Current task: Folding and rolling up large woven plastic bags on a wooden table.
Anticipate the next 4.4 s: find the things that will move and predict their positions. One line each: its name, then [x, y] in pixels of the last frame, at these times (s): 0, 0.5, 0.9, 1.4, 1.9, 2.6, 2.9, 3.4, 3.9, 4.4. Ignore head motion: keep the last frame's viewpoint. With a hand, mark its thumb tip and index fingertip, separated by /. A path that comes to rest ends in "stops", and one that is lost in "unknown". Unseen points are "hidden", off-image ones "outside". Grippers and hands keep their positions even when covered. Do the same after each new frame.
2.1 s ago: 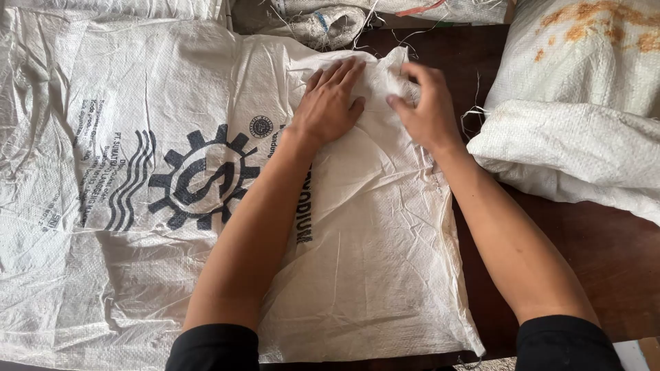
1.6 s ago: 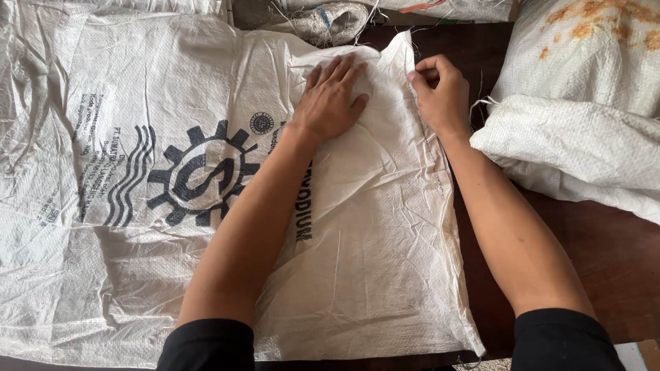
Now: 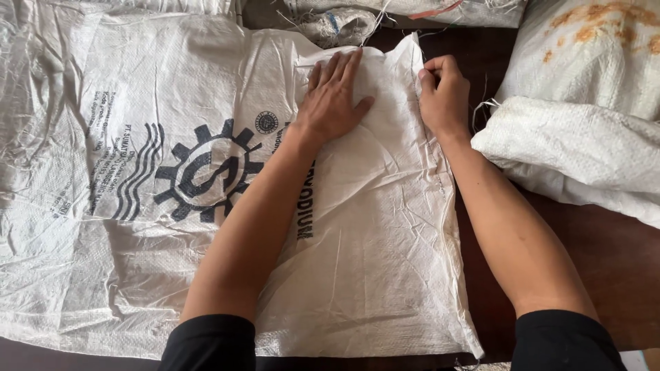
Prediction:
white woven sack with gear logo: [235, 185] [239, 182] [237, 179] [231, 183] [237, 181] [240, 184] [244, 177] [222, 185] [187, 184] [157, 182]
left hand: [372, 101]/[355, 49] [382, 99]/[341, 54] [381, 94]/[343, 48] [382, 90]/[327, 40] [329, 68]/[298, 39] [377, 65]/[354, 54] [444, 125]/[401, 129] [297, 68]/[303, 49] unknown
right hand: [422, 70]/[429, 68] [428, 63]/[433, 65] [429, 59]/[434, 59] [430, 58]/[435, 61] [432, 63]/[438, 67] [416, 76]/[437, 46] [427, 59]/[443, 35] [395, 75]/[396, 63] [263, 215]/[249, 164] [225, 188]/[239, 144]

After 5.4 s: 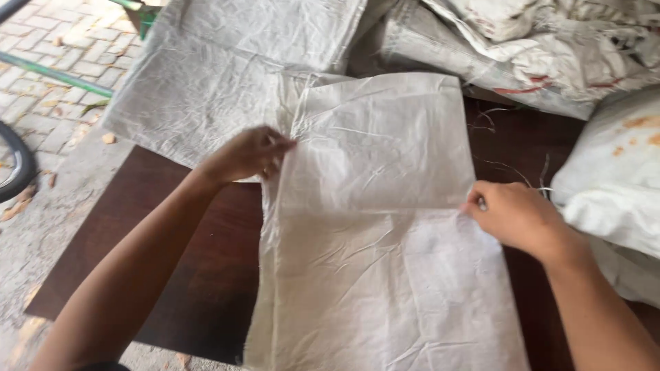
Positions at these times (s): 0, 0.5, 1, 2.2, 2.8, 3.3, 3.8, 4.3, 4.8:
white woven sack with gear logo: [376, 222] [379, 216] [378, 213] [377, 216] [381, 212] [397, 195] [398, 197] [401, 199] [399, 127]
left hand: [293, 145]/[284, 147] [310, 90]/[309, 94] [313, 61]/[336, 71] [294, 71]/[288, 78] [325, 96]/[321, 75] [313, 174]/[328, 174] [301, 189]/[325, 179] [298, 195]/[327, 192] [294, 154]/[279, 182]
right hand: [468, 202]/[474, 198] [418, 213]/[423, 176] [420, 223]/[421, 183] [426, 240]/[441, 190] [427, 234]/[444, 188] [449, 211]/[467, 180] [470, 210]/[471, 203] [471, 208]/[472, 203] [535, 188]/[487, 185]

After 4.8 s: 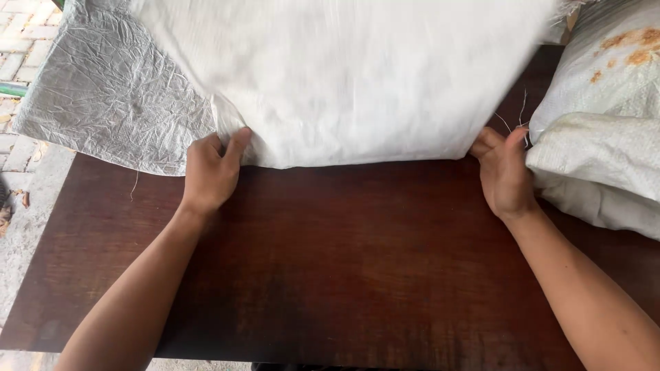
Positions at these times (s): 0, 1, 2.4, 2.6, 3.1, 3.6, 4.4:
white woven sack with gear logo: [356, 82] [340, 99] [344, 97] [346, 97] [348, 104] [348, 114] [364, 121]
left hand: [245, 131]/[235, 165] [221, 128]/[213, 106] [214, 132]/[227, 146] [231, 137]/[226, 153] [200, 122]/[196, 123] [226, 138]/[224, 153] [236, 144]/[241, 172]
right hand: [508, 130]/[459, 134] [440, 161]/[437, 147] [442, 158]/[449, 140] [443, 158]/[450, 139] [435, 163]/[447, 155] [434, 162]/[447, 160] [445, 166]/[457, 171]

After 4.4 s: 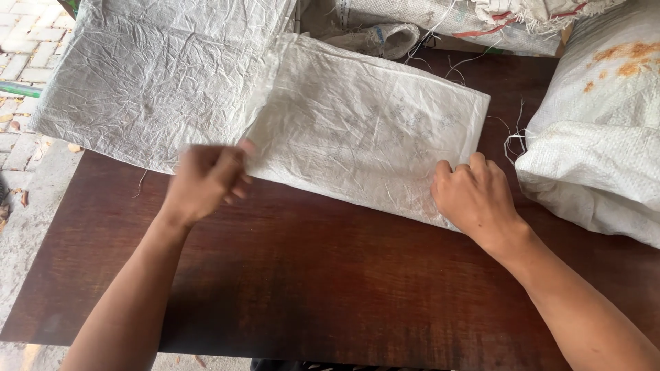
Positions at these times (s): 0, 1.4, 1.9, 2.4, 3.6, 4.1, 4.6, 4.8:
white woven sack with gear logo: [366, 129] [360, 115] [342, 114] [325, 117] [336, 108] [389, 150] [385, 151] [383, 149]
left hand: [241, 148]/[245, 175] [293, 179]/[278, 121] [290, 172]/[282, 126] [316, 189]/[318, 185] [313, 192]/[335, 160] [308, 205]/[363, 193] [316, 227]/[356, 172] [333, 222]/[375, 197]
right hand: [444, 173]/[455, 178] [360, 285]/[349, 237] [399, 208]/[399, 173] [400, 198]/[399, 162] [387, 216]/[377, 219] [380, 263]/[389, 263] [366, 267]/[360, 247] [362, 253]/[352, 240]

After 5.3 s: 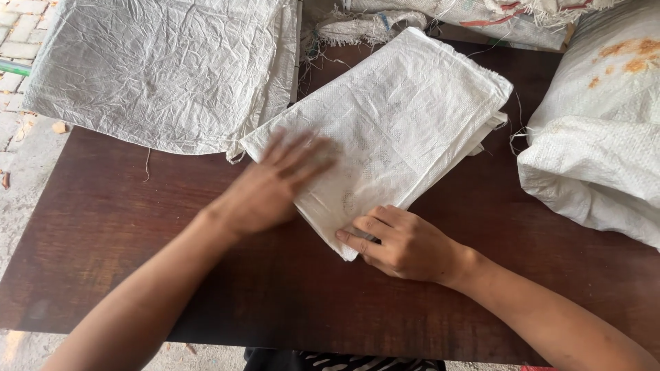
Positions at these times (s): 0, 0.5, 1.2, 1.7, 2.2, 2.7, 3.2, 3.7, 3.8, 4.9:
white woven sack with gear logo: [382, 136] [381, 136] [403, 112] [413, 111] [406, 114] [405, 112] [409, 110] [409, 111] [408, 109] [406, 106]
left hand: [279, 178]/[338, 158] [250, 147]/[256, 128] [295, 179]/[307, 172] [292, 170]/[300, 152] [286, 173]/[294, 165] [284, 184]/[290, 175] [291, 183]/[303, 168] [298, 182]/[306, 170] [300, 177]/[305, 165] [311, 197]/[319, 182]
right hand: [359, 250]/[340, 234] [353, 276]/[340, 240] [419, 246]/[433, 215] [429, 233]/[431, 224] [418, 243]/[424, 236] [418, 242]/[427, 232] [433, 222]/[438, 219] [440, 220]/[443, 210] [445, 216]/[451, 201] [435, 221]/[441, 212]

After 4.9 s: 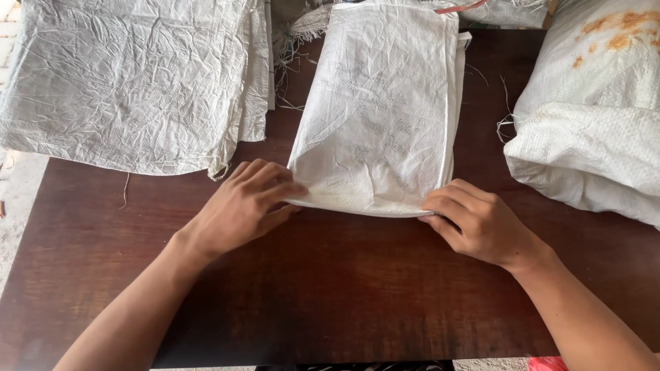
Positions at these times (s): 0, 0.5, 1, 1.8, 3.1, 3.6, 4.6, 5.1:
white woven sack with gear logo: [382, 106] [369, 103] [367, 103] [367, 106] [368, 117] [368, 114] [367, 113] [367, 108]
left hand: [294, 209]/[300, 192] [294, 208]/[299, 196] [297, 196]/[294, 187] [295, 198]/[290, 193] [290, 216]/[288, 212] [296, 206]/[286, 201] [301, 231]/[303, 211] [293, 198]/[294, 194]
right hand: [423, 221]/[427, 211] [422, 220]/[426, 211] [425, 205]/[419, 196] [418, 228]/[415, 199] [424, 237]/[424, 225] [425, 216]/[422, 212] [415, 233]/[416, 215] [421, 213]/[420, 208]

